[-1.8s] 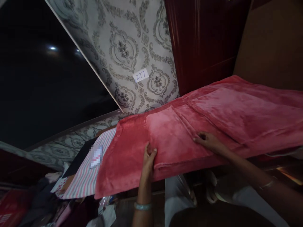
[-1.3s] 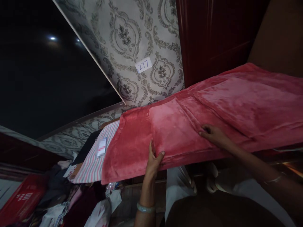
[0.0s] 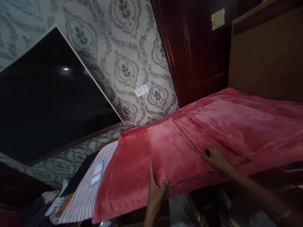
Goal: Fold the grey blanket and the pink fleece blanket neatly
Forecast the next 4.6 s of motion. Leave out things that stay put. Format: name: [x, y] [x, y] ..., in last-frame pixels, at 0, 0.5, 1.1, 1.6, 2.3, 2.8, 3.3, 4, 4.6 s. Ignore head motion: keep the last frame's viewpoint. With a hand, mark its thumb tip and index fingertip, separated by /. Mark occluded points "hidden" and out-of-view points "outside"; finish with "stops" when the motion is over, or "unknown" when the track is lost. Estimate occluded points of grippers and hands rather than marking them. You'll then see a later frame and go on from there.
left hand: [167, 179]/[151, 164] [168, 179]/[150, 163] [162, 172]/[149, 159] [175, 154]/[171, 143] [174, 152]/[170, 142] [174, 129]/[174, 126] [172, 119]/[169, 119] [174, 119]/[175, 119] [176, 117]/[176, 117]
right hand: [199, 153]/[206, 156] [190, 148]/[185, 139] [179, 155]/[178, 143] [179, 155]/[177, 142] [190, 157]/[185, 145] [200, 157]/[196, 148] [199, 159]/[194, 149] [208, 155]/[200, 148] [215, 158]/[205, 148]

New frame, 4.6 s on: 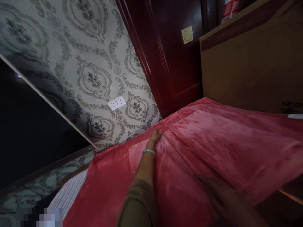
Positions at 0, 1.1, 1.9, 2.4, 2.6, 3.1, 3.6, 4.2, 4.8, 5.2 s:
left hand: [160, 133]/[160, 132] [177, 132]/[174, 125] [180, 127]/[178, 124] [178, 152]/[172, 142] [181, 155]/[175, 145] [174, 176]/[170, 159] [178, 226]/[170, 194] outside/[171, 196] [157, 179]/[147, 164] unknown
right hand: [209, 191]/[195, 175] [214, 178]/[204, 160] [216, 176]/[207, 163] [200, 203]/[190, 181] [200, 205]/[191, 183] [203, 204]/[192, 182] [188, 197]/[179, 177] [190, 200]/[181, 177] stops

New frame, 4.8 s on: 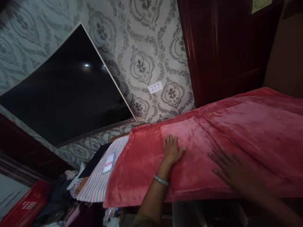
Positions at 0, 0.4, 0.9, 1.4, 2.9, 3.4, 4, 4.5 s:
right hand: [213, 170]/[207, 155] [213, 170]/[207, 155] [189, 144]/[183, 137] [192, 144]/[192, 136] [209, 162]/[206, 150] [174, 139]/[169, 134] [192, 128]/[192, 123] [196, 145]/[194, 135]

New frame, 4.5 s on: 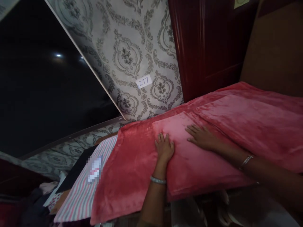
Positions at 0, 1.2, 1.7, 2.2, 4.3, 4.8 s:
left hand: [172, 142]/[167, 135] [181, 167]/[177, 154] [180, 167]/[177, 153] [179, 165]/[176, 153] [191, 101]/[188, 102] [202, 104]/[202, 101]
right hand: [187, 139]/[185, 130] [213, 161]/[206, 148] [249, 149]/[236, 140] unknown

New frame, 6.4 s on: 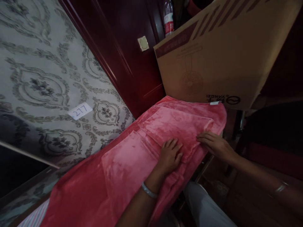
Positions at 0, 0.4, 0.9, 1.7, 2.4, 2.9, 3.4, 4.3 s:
left hand: [182, 153]/[183, 145] [182, 153]/[188, 150] [185, 156]/[191, 153] [176, 149]/[178, 143] [179, 150]/[175, 141] [178, 149]/[175, 141] [180, 151]/[174, 139] [138, 161]/[138, 152]
right hand: [203, 142]/[195, 142] [207, 132]/[196, 128] [190, 136]/[182, 130] [179, 160]/[172, 153] [180, 161]/[175, 156] [182, 163]/[176, 156] [187, 161]/[179, 155] [175, 199]/[164, 184]

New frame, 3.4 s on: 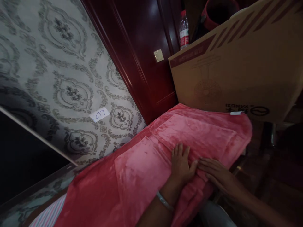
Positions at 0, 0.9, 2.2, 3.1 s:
pink fleece blanket: [171, 151] [171, 151] [174, 162] [173, 152]
left hand: [196, 162]/[189, 148] [151, 168]/[151, 158] outside/[119, 210] [136, 126]/[129, 115]
right hand: [205, 174]/[195, 166] [193, 216]/[180, 196] [195, 207]/[177, 189] [193, 176]/[184, 165]

